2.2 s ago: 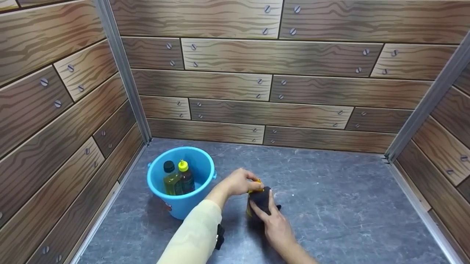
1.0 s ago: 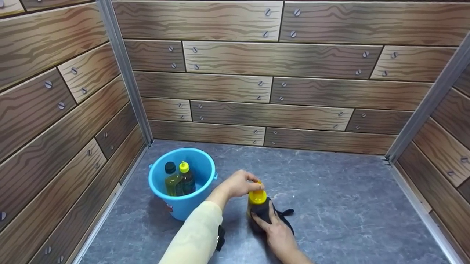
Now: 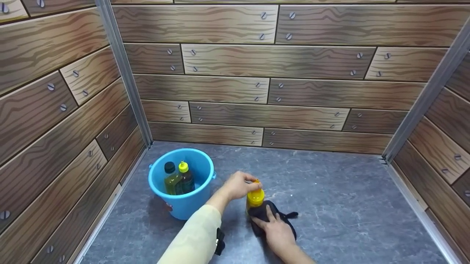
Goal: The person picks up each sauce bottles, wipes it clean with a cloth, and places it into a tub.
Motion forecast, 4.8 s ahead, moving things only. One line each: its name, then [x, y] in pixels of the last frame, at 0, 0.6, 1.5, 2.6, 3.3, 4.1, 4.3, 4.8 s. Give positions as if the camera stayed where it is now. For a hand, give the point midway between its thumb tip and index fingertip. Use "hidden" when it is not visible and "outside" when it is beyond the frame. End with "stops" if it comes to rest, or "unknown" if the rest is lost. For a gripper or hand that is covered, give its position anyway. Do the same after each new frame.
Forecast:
dark cloth: [268, 217] [276, 219] [279, 214] [263, 202] [258, 199] [257, 201] stops
right hand: [264, 224] [273, 225] [280, 221] [265, 213] [261, 209] stops

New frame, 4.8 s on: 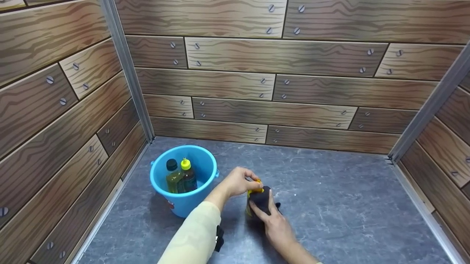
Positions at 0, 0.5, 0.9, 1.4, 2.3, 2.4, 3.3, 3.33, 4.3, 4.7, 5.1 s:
dark cloth: [261, 202] [261, 204] [262, 205] [267, 214] [271, 216] [272, 216] [280, 212] [280, 212] [282, 207] stops
right hand: [263, 212] [263, 213] [263, 215] [264, 222] [268, 226] [269, 226] [281, 219] [281, 218] [284, 213] stops

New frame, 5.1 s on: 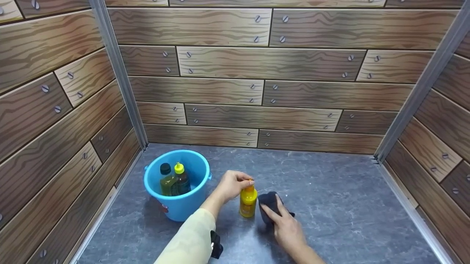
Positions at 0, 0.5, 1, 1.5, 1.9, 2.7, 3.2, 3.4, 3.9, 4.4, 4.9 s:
dark cloth: [270, 206] [264, 202] [259, 197] [255, 195] [253, 195] [253, 199] [254, 201] [255, 201] [259, 211] [262, 214] [264, 214]
right hand: [273, 213] [266, 213] [262, 208] [259, 205] [256, 205] [257, 210] [257, 211] [257, 212] [261, 220] [262, 223] [265, 226]

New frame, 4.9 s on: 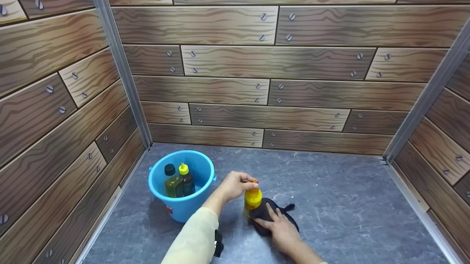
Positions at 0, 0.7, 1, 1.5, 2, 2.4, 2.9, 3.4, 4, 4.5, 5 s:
yellow sauce bottle with orange cap: [253, 200] [252, 201] [253, 202] [253, 202] [252, 202] [252, 202] [250, 194] [232, 164] [202, 154] [192, 171] [197, 180]
dark cloth: [269, 216] [291, 213] [299, 214] [303, 213] stops
left hand: [264, 186] [264, 186] [265, 186] [264, 189] [263, 189] [265, 187] [259, 175] [237, 145] [206, 134] [200, 151] [207, 166]
right hand: [270, 228] [286, 219] [289, 218] stops

